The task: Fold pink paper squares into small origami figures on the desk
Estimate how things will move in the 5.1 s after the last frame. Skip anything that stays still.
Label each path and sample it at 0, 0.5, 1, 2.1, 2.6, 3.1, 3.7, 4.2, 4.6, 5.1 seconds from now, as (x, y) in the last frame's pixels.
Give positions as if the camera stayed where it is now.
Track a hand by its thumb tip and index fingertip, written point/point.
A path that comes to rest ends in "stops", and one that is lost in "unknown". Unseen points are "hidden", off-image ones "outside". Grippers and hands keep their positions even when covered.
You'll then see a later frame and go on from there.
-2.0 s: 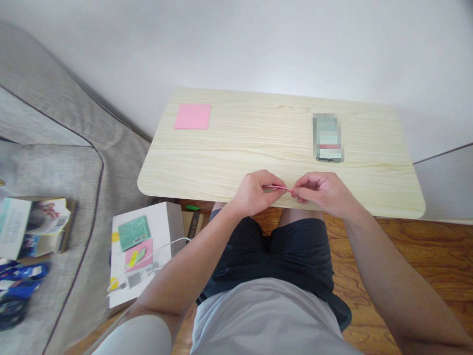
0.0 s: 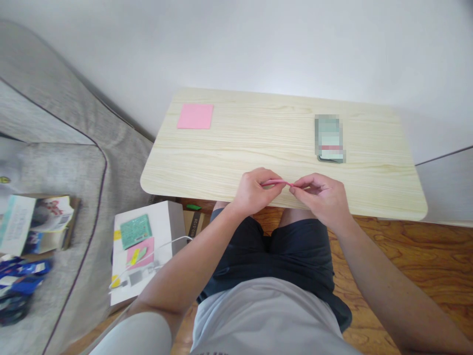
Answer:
folded pink origami paper: (282, 182) (282, 183) (282, 182) (284, 175) stops
left hand: (284, 184)/(285, 185) (285, 186)/(286, 186) (285, 185)/(286, 185) (280, 178)/(276, 176) (269, 166)/(261, 158) (276, 171)/(273, 165) (274, 171)/(273, 167) (272, 173)/(273, 170) stops
right hand: (292, 189)/(294, 187) (294, 189)/(292, 187) (296, 188)/(291, 187) (292, 184)/(295, 178) (287, 183)/(292, 180) (281, 174)/(281, 176) (281, 175)/(282, 178) stops

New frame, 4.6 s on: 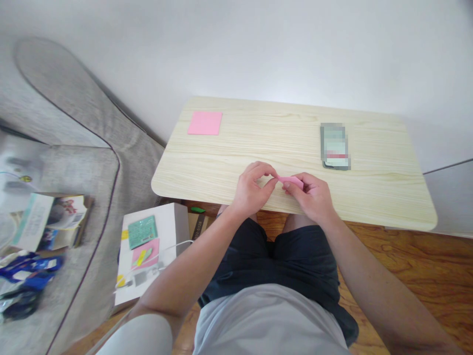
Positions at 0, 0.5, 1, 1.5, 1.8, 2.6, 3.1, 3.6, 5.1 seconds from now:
folded pink origami paper: (290, 180) (290, 179) (291, 178) (291, 178) (291, 178) (290, 184) (283, 182) (283, 183) (277, 183)
left hand: (276, 179)/(279, 178) (278, 179)/(281, 179) (278, 180)/(280, 180) (278, 181)/(280, 180) (277, 184)/(280, 183) (272, 184)/(276, 185) (271, 191)/(270, 191) (270, 191)/(272, 189) (260, 195)/(271, 196)
right hand: (286, 183)/(285, 184) (285, 183)/(287, 186) (287, 178)/(284, 183) (288, 179)/(285, 184) (288, 179)/(285, 183) (282, 187)/(282, 184) (287, 183)/(289, 166) (278, 199)/(276, 196) (277, 192)/(281, 187)

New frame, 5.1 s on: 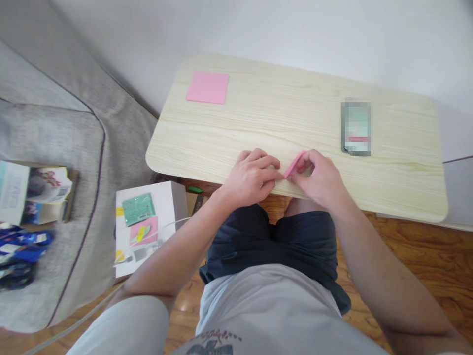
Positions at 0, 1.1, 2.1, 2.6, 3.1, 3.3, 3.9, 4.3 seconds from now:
folded pink origami paper: (293, 166) (289, 171) (295, 177) stops
left hand: (273, 179)/(284, 181) (278, 161)/(284, 161) (281, 170)/(286, 171) (290, 176)/(289, 174) (298, 177)/(289, 175) (300, 178)/(289, 175) (300, 177)/(288, 175) (289, 176)/(290, 173)
right hand: (290, 177)/(296, 171) (303, 176)/(297, 176) (312, 185)/(308, 183) (309, 184)/(307, 183) (308, 185)/(306, 183) (308, 183)/(306, 183) (306, 181)/(306, 180) (305, 181)/(304, 180)

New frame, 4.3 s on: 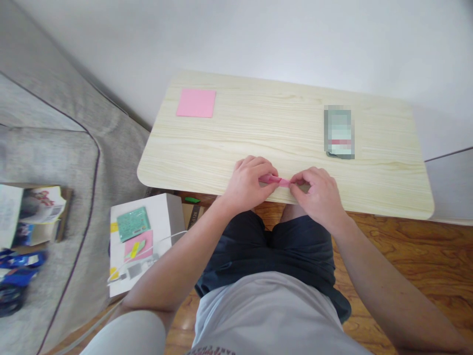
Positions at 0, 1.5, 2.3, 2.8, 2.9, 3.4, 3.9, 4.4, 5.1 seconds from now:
folded pink origami paper: (279, 180) (286, 180) (287, 173) (289, 172) (289, 171) (289, 174) (292, 175) (290, 170) (292, 119)
left hand: (276, 182)/(277, 179) (271, 178)/(270, 177) (274, 174)/(274, 168) (282, 182)/(277, 177) (281, 179)/(275, 177) (286, 181)/(277, 181) (287, 180)/(277, 176) (277, 174)/(274, 165) (285, 125)/(278, 125)
right hand: (292, 185)/(292, 185) (301, 187)/(303, 183) (306, 180)/(306, 179) (306, 179)/(308, 177) (309, 178)/(309, 173) (301, 183)/(303, 181) (305, 182)/(306, 173) (306, 175)/(308, 164) (311, 124)/(313, 118)

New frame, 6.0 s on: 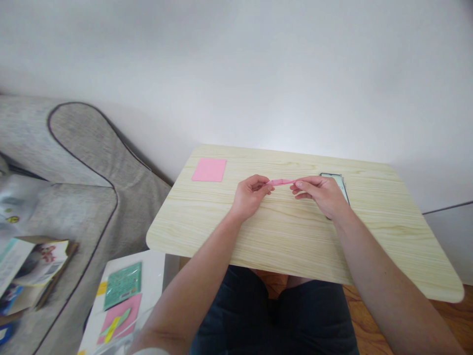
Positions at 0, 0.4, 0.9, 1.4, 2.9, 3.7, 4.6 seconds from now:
left hand: (276, 186)/(271, 185) (276, 188)/(270, 185) (271, 183)/(269, 185) (276, 186)/(272, 190) (280, 192)/(277, 193) (282, 196)/(278, 198) (278, 190)/(275, 184)
right hand: (296, 184)/(294, 184) (298, 187)/(296, 187) (299, 189)/(298, 191) (304, 182)/(303, 185) (281, 195)/(282, 198) (284, 193)/(285, 199) (281, 196)/(281, 197)

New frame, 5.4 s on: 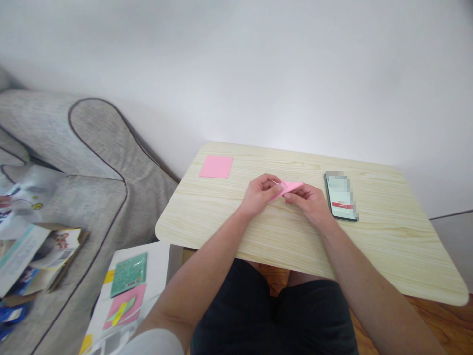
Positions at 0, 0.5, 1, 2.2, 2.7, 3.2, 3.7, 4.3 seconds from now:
left hand: (284, 187)/(280, 184) (287, 191)/(282, 185) (288, 194)/(286, 190) (292, 198)/(290, 183) (292, 199)/(291, 182) (282, 194)/(288, 184) (281, 195)/(284, 191) (283, 196)/(283, 194)
right hand: (284, 196)/(284, 191) (287, 195)/(287, 192) (290, 195)/(287, 190) (295, 189)/(291, 200) (292, 188)/(290, 200) (287, 190)/(283, 201) (286, 191)/(286, 191) (288, 191)/(288, 189)

